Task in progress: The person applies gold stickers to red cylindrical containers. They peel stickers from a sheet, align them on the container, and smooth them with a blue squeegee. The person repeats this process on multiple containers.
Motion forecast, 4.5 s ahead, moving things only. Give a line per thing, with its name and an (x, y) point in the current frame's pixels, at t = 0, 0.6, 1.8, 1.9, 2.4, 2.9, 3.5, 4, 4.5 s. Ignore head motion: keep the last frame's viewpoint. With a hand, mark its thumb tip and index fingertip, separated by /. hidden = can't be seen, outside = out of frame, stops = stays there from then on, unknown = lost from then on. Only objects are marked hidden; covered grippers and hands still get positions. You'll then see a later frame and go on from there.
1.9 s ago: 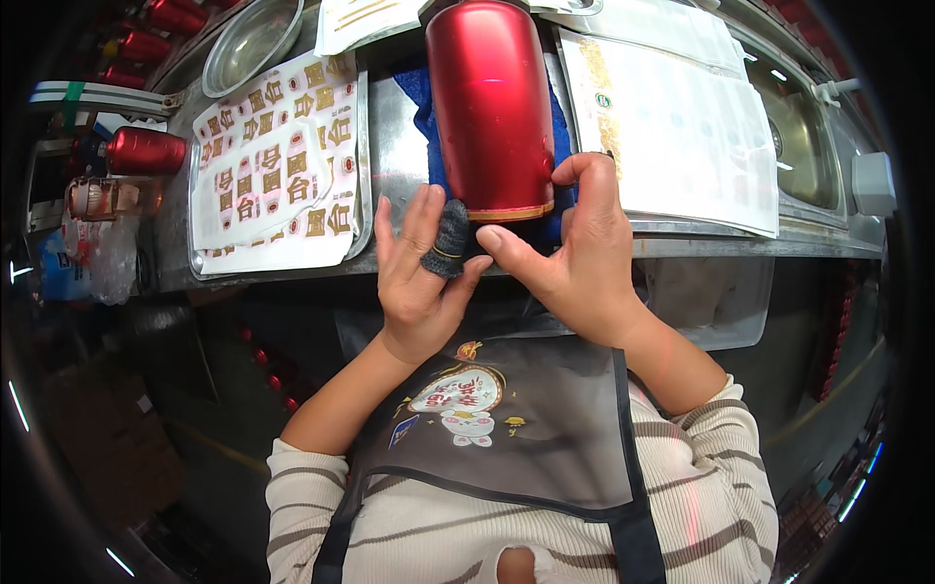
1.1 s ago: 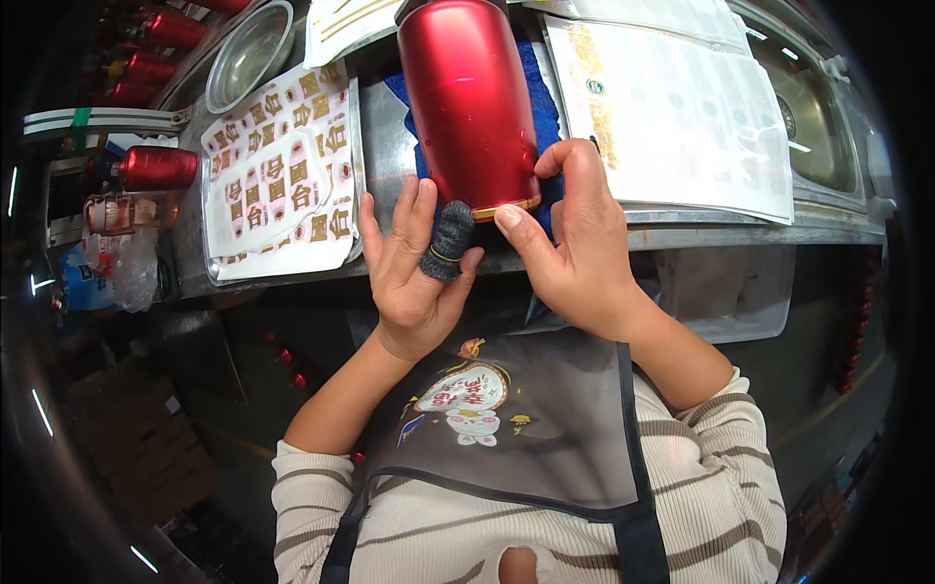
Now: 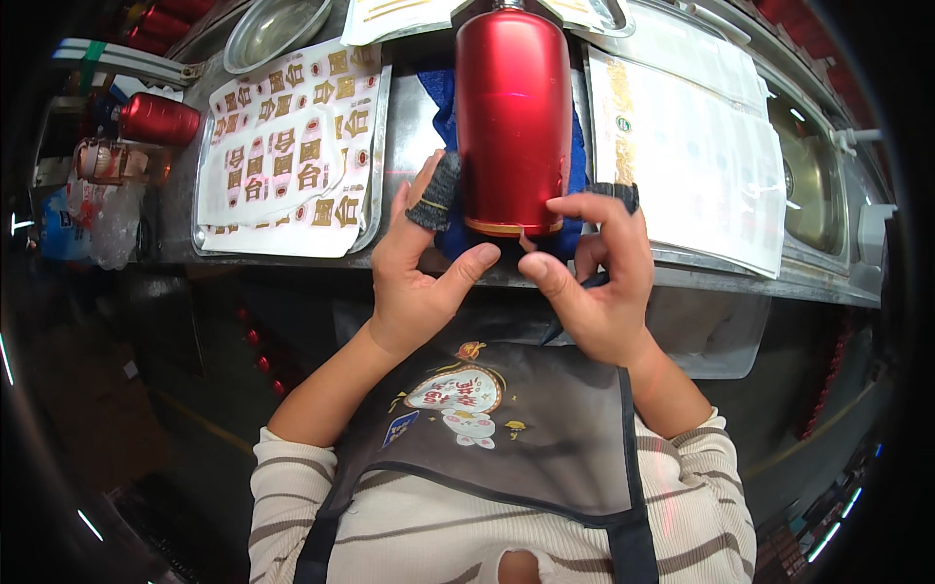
red cylindrical bottle: (513, 121) (518, 121) (509, 118) (513, 117) (509, 116) (512, 116) (516, 107) (498, 80) (505, 89)
blue squeegee: (554, 331) (571, 329) (567, 321) (553, 329) hidden hidden (589, 307) (507, 315) hidden
thin gold strip sticker: (508, 229) (523, 230) (521, 227) (519, 227) (529, 227) (545, 226) hidden hidden hidden
left hand: (488, 250)/(460, 180) (483, 267)/(479, 230) (510, 229)/(497, 164) (508, 227)/(483, 154) (480, 265)/(471, 228) (484, 261)/(488, 231) (549, 275)/(561, 233) (380, 233)/(487, 122) (515, 354)/(483, 183)
right hand: (525, 255)/(561, 212) (560, 234)/(571, 241) (565, 238)/(572, 211) (551, 239)/(570, 202) (501, 224)/(554, 181) (522, 221)/(558, 183) (605, 225)/(604, 202) (488, 226)/(495, 210) (461, 210)/(462, 209)

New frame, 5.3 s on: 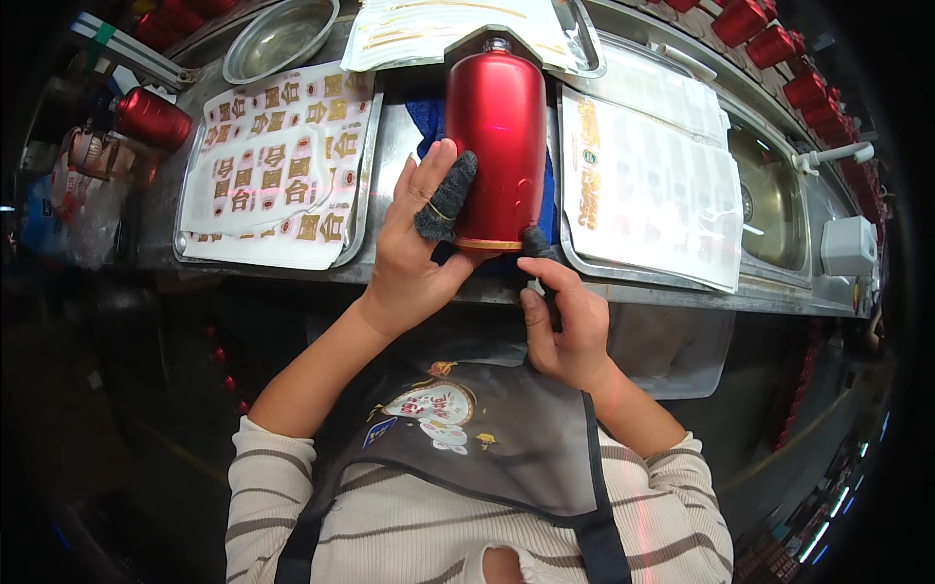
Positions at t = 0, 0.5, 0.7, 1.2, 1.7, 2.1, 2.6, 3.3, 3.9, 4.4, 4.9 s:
red cylindrical bottle: (495, 149) (504, 138) (495, 139) (485, 157) (467, 178) (443, 187) (472, 179) (502, 160) stops
blue squeegee: hidden hidden hidden (628, 188) (649, 169) (654, 121) (666, 123) (651, 178) (583, 167) (569, 218) (566, 215)
thin gold strip sticker: (488, 244) (527, 242) (509, 242) (478, 257) (460, 287) (439, 298) (469, 294) (499, 265) stops
gold square-seal text sticker: hidden hidden hidden hidden (613, 90) (626, 87) (638, 95) (537, 152) (516, 142) (517, 147) (519, 149)
left hand: (484, 248)/(474, 164) (509, 237)/(517, 160) (501, 241)/(488, 151) (483, 259)/(434, 159) (459, 269)/(418, 177) (445, 278)/(389, 181) (464, 276)/(411, 172) (501, 249)/(443, 141) (502, 160)/(461, 147) (500, 155)/(459, 104) (505, 159)/(462, 105)
right hand: (527, 290)/(524, 260) (518, 294)/(490, 266) (510, 290)/(487, 266) (617, 121)/(604, 95) (646, 120)/(611, 87) (640, 82)/(642, 79) (649, 79)/(649, 66) (549, 124)/(539, 79) (542, 78)/(540, 59) (525, 127)/(553, 83) (521, 126)/(553, 80)

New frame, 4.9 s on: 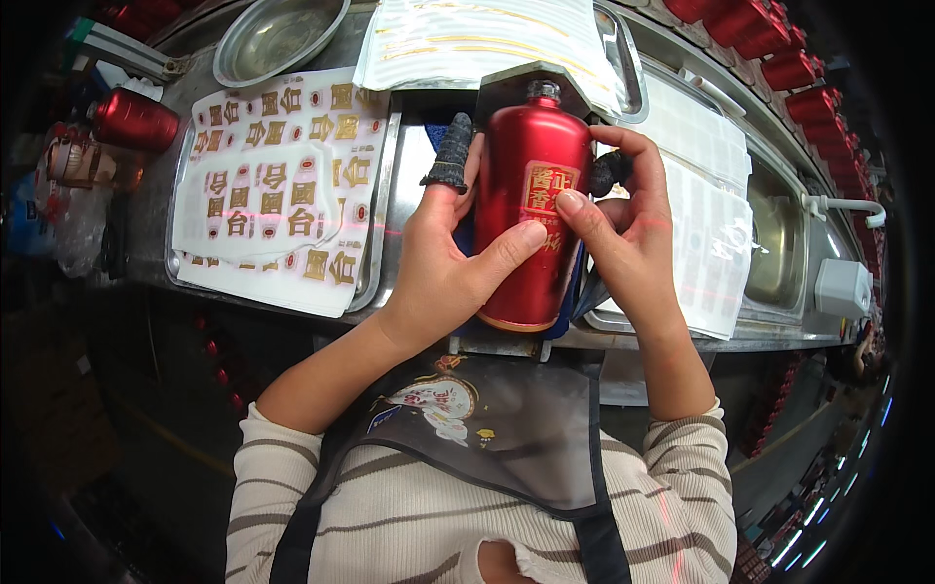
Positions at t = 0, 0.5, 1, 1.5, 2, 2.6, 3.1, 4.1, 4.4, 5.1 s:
blue squeegee: (592, 292) (631, 194) (547, 308) (554, 255) (604, 104) (632, 222) (578, 314) (631, 275) (627, 282) (624, 292)
thin gold strip sticker: (517, 324) (514, 326) (497, 321) (517, 322) (510, 318) (524, 321) (533, 322) (514, 320) stops
gold square-seal text sticker: (549, 203) (543, 204) (543, 204) (548, 202) (529, 196) (533, 198) hidden hidden hidden hidden
gold two-character sticker with red logo: hidden hidden hidden hidden hidden hidden (217, 199) (217, 199) (203, 222) (209, 196)
left hand: (541, 231)/(491, 144) (537, 244)/(489, 146) (484, 215)/(485, 142) (467, 204)/(493, 145) (445, 212)/(447, 142) (529, 306)/(508, 195) (543, 318)/(555, 227) (208, 196)/(197, 197) (225, 222)/(194, 205) (190, 203)/(178, 220)
right hand: (560, 192)/(598, 134) (640, 171)/(641, 145) (555, 305)/(548, 304) (561, 272)/(560, 271) (584, 110)/(597, 89) (634, 215)/(642, 189) (559, 264)/(590, 224) (621, 230)/(621, 213) (616, 229)/(617, 212) (612, 235)/(612, 220)

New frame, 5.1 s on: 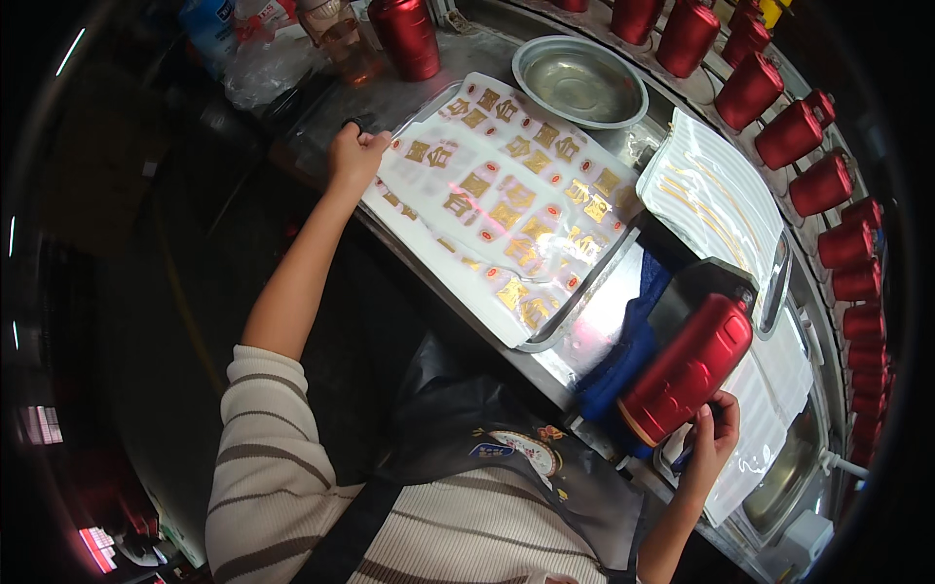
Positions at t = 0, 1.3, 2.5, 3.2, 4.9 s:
blue squeegee: (684, 450) (678, 457) (668, 440) (675, 438) (700, 399)
gold two-character sticker with red logo: (425, 152) (556, 98) (694, 358) (700, 359) (694, 366)
left hand: (399, 141)/(374, 144) (556, 74)/(553, 64) (736, 322)/(760, 300) (710, 320)/(705, 260) (728, 320)/(696, 300)
right hand: (702, 406)/(706, 395) (697, 416)/(707, 404) (693, 386)/(724, 351) (698, 393)/(740, 358) (720, 337)/(733, 323)

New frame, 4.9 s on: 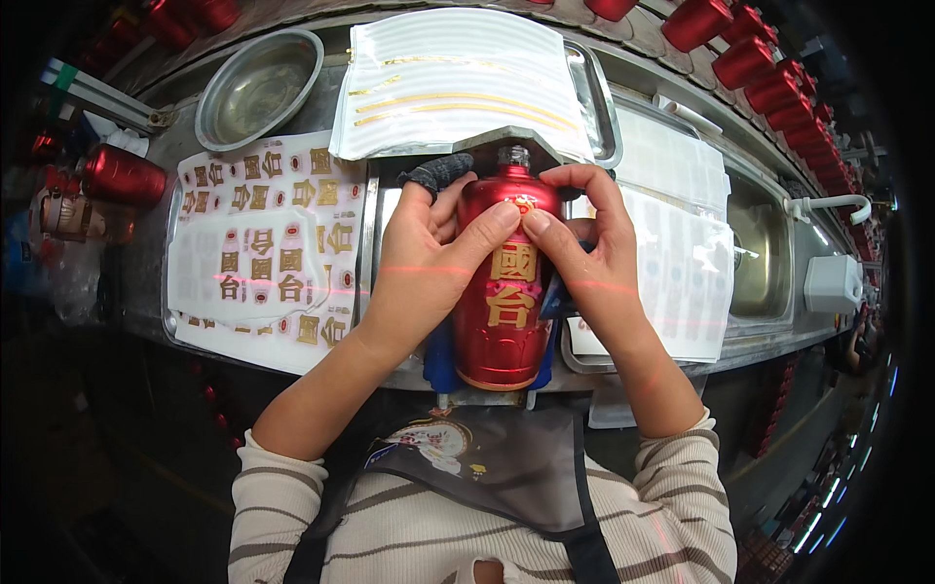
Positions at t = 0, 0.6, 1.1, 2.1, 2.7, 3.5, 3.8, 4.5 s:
blue squeegee: (555, 296) (560, 301) (571, 299) (553, 357) (551, 351) (557, 280) (539, 293) (561, 320)
left hand: (510, 202)/(465, 205) (527, 183)/(481, 185) (511, 219)/(466, 208) (488, 285)/(461, 254) (512, 270)/(473, 242) (495, 247)/(478, 224) (509, 304)/(468, 235) (485, 349)/(471, 278)
right hand: (524, 219)/(543, 185) (533, 217)/(544, 180) (546, 225)/(558, 175) (537, 282)/(570, 199) (532, 269)/(565, 200) (548, 260)/(562, 224) (542, 262)/(554, 224) (556, 318)/(576, 294)

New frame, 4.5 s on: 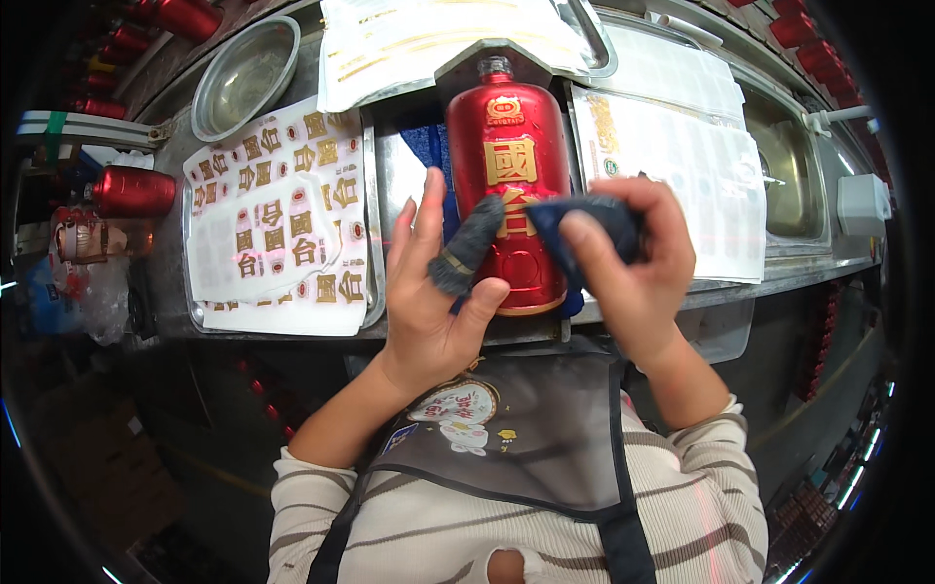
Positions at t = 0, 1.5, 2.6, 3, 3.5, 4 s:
blue squeegee: (581, 234) (579, 244) (513, 121) (537, 244) (610, 194) (641, 189)
left hand: (504, 276)/(478, 203) (491, 198)/(476, 163) (500, 279)/(498, 224) (451, 220)/(444, 173) (539, 217)/(484, 171) (526, 160)/(480, 131)
right hand: (576, 233)/(593, 203) (565, 229)/(590, 195) (540, 148)/(520, 126) (554, 273)/(537, 257) (599, 182)/(616, 163) (643, 176)/(645, 164)

